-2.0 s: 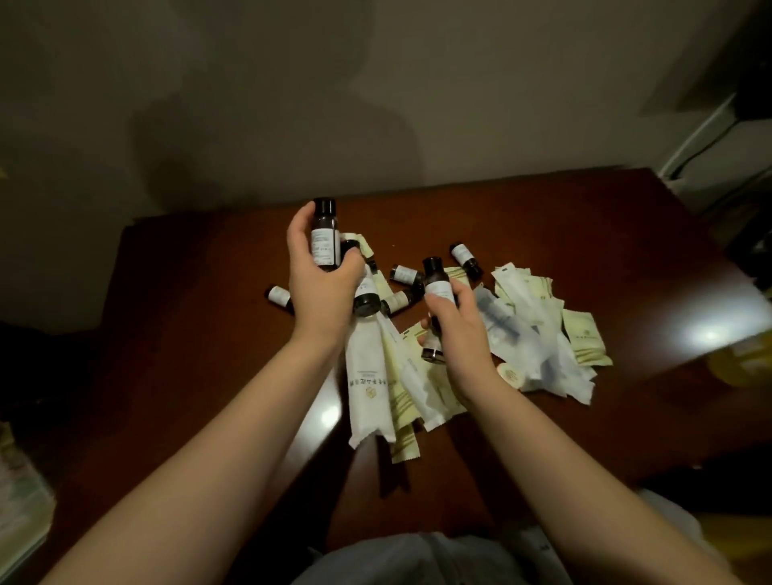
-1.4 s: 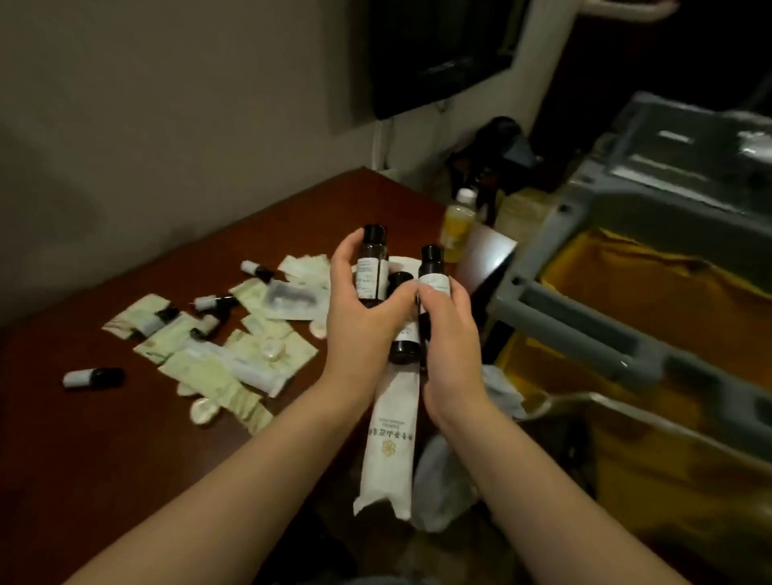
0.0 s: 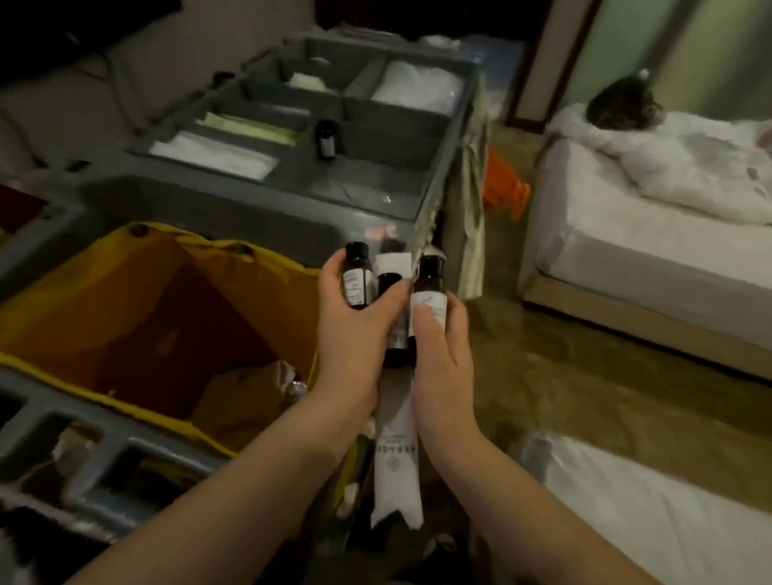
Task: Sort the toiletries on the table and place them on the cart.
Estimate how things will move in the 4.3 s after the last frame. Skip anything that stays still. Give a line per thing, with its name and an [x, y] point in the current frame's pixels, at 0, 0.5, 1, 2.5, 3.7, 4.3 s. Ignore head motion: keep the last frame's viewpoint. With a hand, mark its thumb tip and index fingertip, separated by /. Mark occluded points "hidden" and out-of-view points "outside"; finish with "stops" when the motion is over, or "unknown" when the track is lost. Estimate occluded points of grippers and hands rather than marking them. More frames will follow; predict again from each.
small dark bottle with white label: [357, 276] [354, 124] [325, 76] [253, 126] [281, 118] [282, 134]
small dark bottle with white label: [428, 302] [401, 141] [355, 98] [336, 134] hidden [345, 131]
small dark bottle with white label: [393, 320] hidden hidden [286, 121] [325, 127] [317, 135]
small dark bottle with white label: hidden hidden hidden [311, 134] [332, 104] [371, 130]
long white packet with logo: [396, 428] [413, 222] [386, 160] [338, 190] [351, 186] [347, 187]
left hand: [405, 283]/[355, 240] [401, 104]/[332, 106] [363, 72]/[309, 57] [286, 120]/[226, 113] [305, 108]/[254, 107] [314, 127]/[276, 122]
right hand: [413, 308]/[411, 285] [394, 137]/[382, 121] [363, 87]/[333, 85] [339, 136]/[326, 120] [326, 121]/[312, 113] [362, 140]/[353, 125]

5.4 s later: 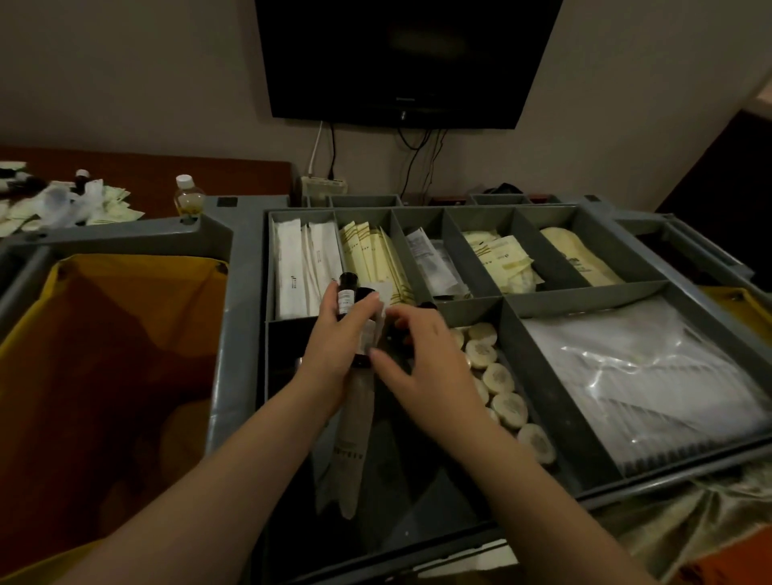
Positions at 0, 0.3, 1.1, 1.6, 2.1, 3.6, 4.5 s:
small dark bottle with white label: [347, 296] [368, 285] [344, 305] [350, 301] [405, 310] [449, 411] [449, 411]
small dark bottle with white label: [365, 328] [378, 327] [452, 382] [446, 384] [440, 390] stops
long white packet with logo: [356, 416] [334, 429] [371, 391] [369, 389] [354, 402] [371, 375] [319, 266]
left hand: [375, 294]/[354, 275] [364, 279]/[376, 276] [374, 320]/[342, 284] [379, 314]/[362, 286] [375, 291]/[420, 316] [357, 303]/[355, 299] [284, 289]/[300, 278]
right hand: [368, 346]/[380, 300] [359, 325]/[368, 300] [438, 383]/[447, 346] [430, 388]/[461, 336] [407, 290]/[417, 260] [434, 382]/[466, 308] [320, 255]/[316, 230]

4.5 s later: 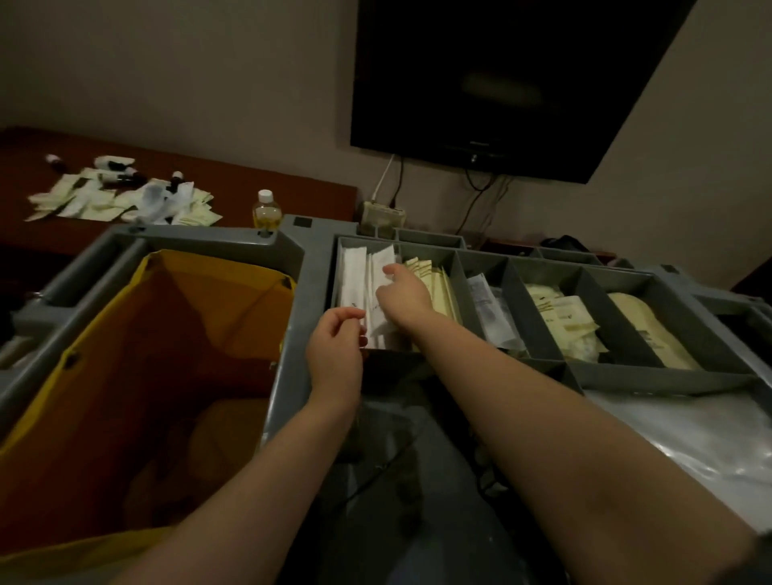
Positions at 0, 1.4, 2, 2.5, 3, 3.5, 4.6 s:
long white packet with logo: [382, 299] [556, 469] hidden hidden hidden hidden hidden
left hand: [351, 319]/[368, 311] outside outside outside outside outside [8, 174]/[18, 177]
right hand: [385, 288]/[384, 263] outside outside outside outside outside [61, 186]/[89, 189]

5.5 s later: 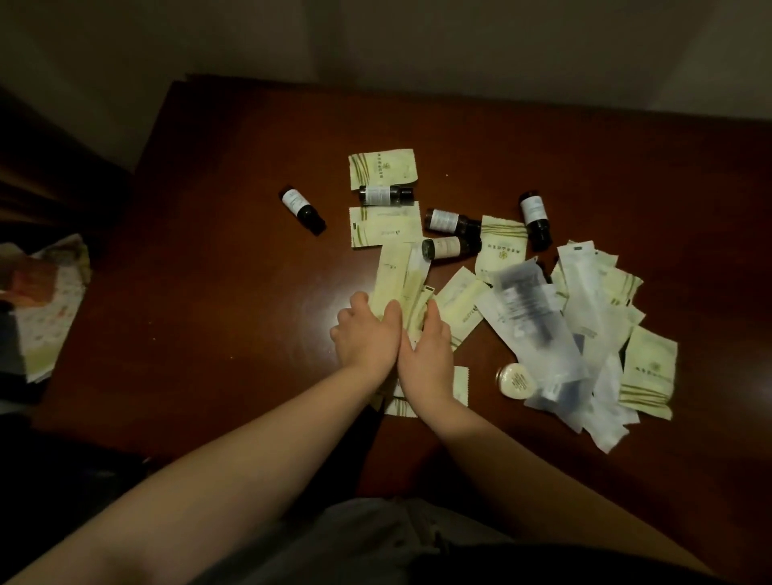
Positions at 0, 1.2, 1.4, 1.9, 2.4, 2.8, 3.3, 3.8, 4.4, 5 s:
long white packet: [414, 275] [353, 241] [392, 222] [365, 255] [336, 297] [367, 361] outside hidden hidden hidden
long yellow striped packet: [387, 302] [361, 349] [375, 346] [360, 306] [333, 343] [348, 396] outside hidden hidden hidden
small yellow striped sachet: [420, 314] hidden hidden [379, 242] [344, 273] [393, 332] outside hidden hidden hidden
small dark bottle with beige label: [450, 247] [450, 247] [450, 247] [450, 247] [424, 275] [462, 378] outside hidden hidden hidden
round wrapped soap: hidden hidden hidden [388, 292] [357, 322] [364, 430] hidden hidden hidden hidden
left hand: [391, 300]/[367, 297] [387, 320]/[405, 304] [412, 323]/[433, 298] [386, 283]/[394, 278] [353, 310]/[357, 296] [383, 376]/[402, 369] outside unknown
right hand: [398, 320]/[431, 292] [339, 337]/[367, 283] [357, 323]/[422, 245] [456, 266]/[481, 223] [424, 284]/[439, 276] [451, 410]/[445, 436] unknown

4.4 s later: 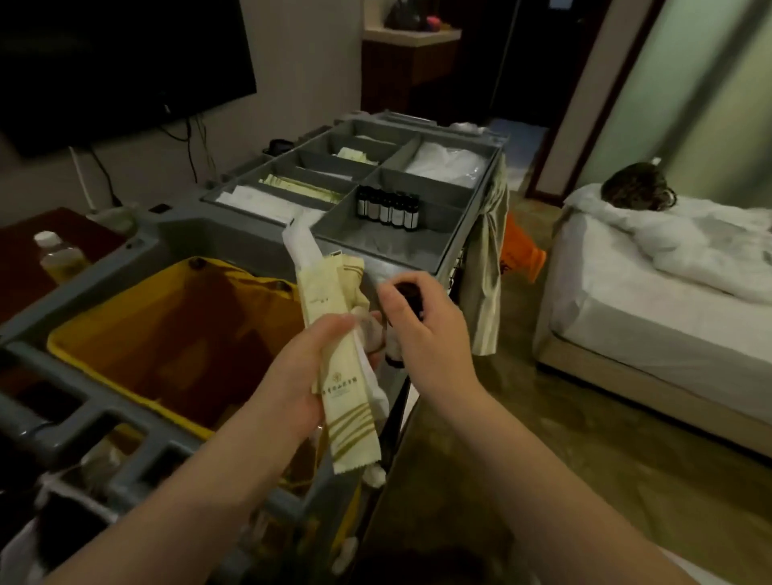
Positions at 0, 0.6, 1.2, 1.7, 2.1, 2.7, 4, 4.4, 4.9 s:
long white packet: [344, 326] [402, 196] [399, 174] [430, 124] [434, 139] [408, 133] [399, 160] [407, 153] [406, 148]
long yellow striped packet: [340, 372] [395, 236] [391, 213] [424, 181] [421, 190] [394, 186] [388, 208] [399, 203] [407, 200]
narrow yellow striped packet: hidden hidden hidden hidden [382, 147] [353, 135] [351, 167] [355, 154] [356, 147]
small yellow striped sachet: [350, 283] [373, 192] [368, 176] [393, 142] [389, 155] [369, 148] [366, 170] [377, 165] [389, 153]
small dark bottle with beige label: [402, 320] [438, 195] [426, 195] hidden hidden hidden hidden hidden hidden
round wrapped soap: [369, 330] [403, 207] [395, 185] [429, 149] [428, 137] [414, 189] [454, 214] stops
left hand: [361, 317]/[372, 315] [390, 207]/[396, 203] [388, 181]/[378, 187] [418, 151]/[408, 159] [413, 159]/[400, 171] [383, 159]/[382, 163] [380, 184]/[374, 183] [398, 174]/[384, 183] [403, 171]/[379, 171]
right hand: [374, 281]/[375, 289] [424, 192]/[423, 187] [411, 199]/[409, 179] [420, 163]/[411, 154] [419, 144]/[415, 141] [413, 193]/[401, 200] [445, 223]/[433, 217] [410, 167]/[406, 169] [386, 153]/[382, 147]

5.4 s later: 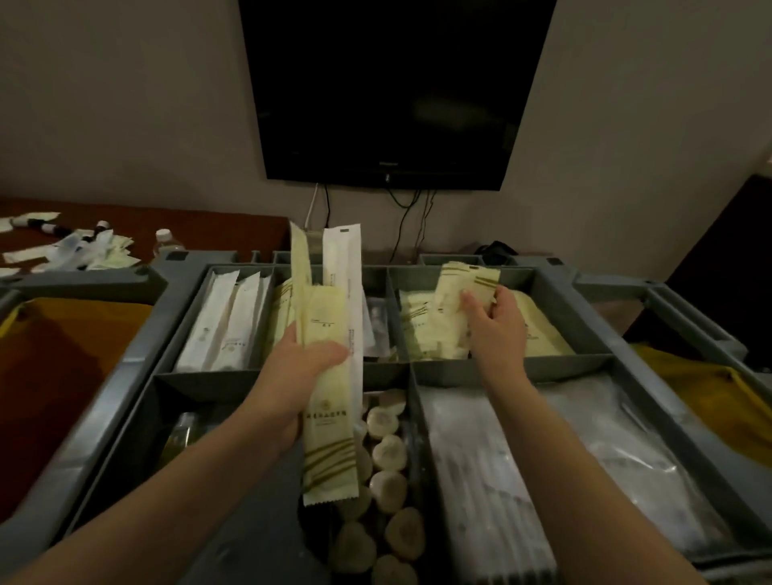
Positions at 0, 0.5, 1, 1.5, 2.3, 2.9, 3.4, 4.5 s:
long white packet: [350, 314] [382, 305] [360, 315] [307, 305] [237, 312] [229, 310] stops
long yellow striped packet: [328, 396] [368, 382] [347, 383] [217, 402] [146, 374] [171, 378] [302, 315] [258, 323]
narrow yellow striped packet: [300, 271] [334, 271] [310, 276] [177, 296] [78, 289] [119, 285] [150, 342] [210, 370]
small yellow striped sachet: [464, 304] [446, 306] [440, 327] stops
round wrapped soap: hidden hidden hidden hidden hidden hidden [174, 379] [306, 367]
left hand: [345, 341]/[332, 310] [388, 332]/[363, 304] [366, 328]/[349, 308] [234, 353]/[238, 343] [146, 330]/[161, 331] [162, 323]/[184, 330] [155, 327]/[190, 338] [230, 362]/[246, 373]
right hand: [466, 286]/[468, 292] [454, 305]/[450, 291] [384, 293]/[371, 296] [313, 290]/[306, 305] [219, 333]/[229, 316] [146, 379]/[177, 319] [298, 310]/[305, 298] [311, 363]/[311, 347]

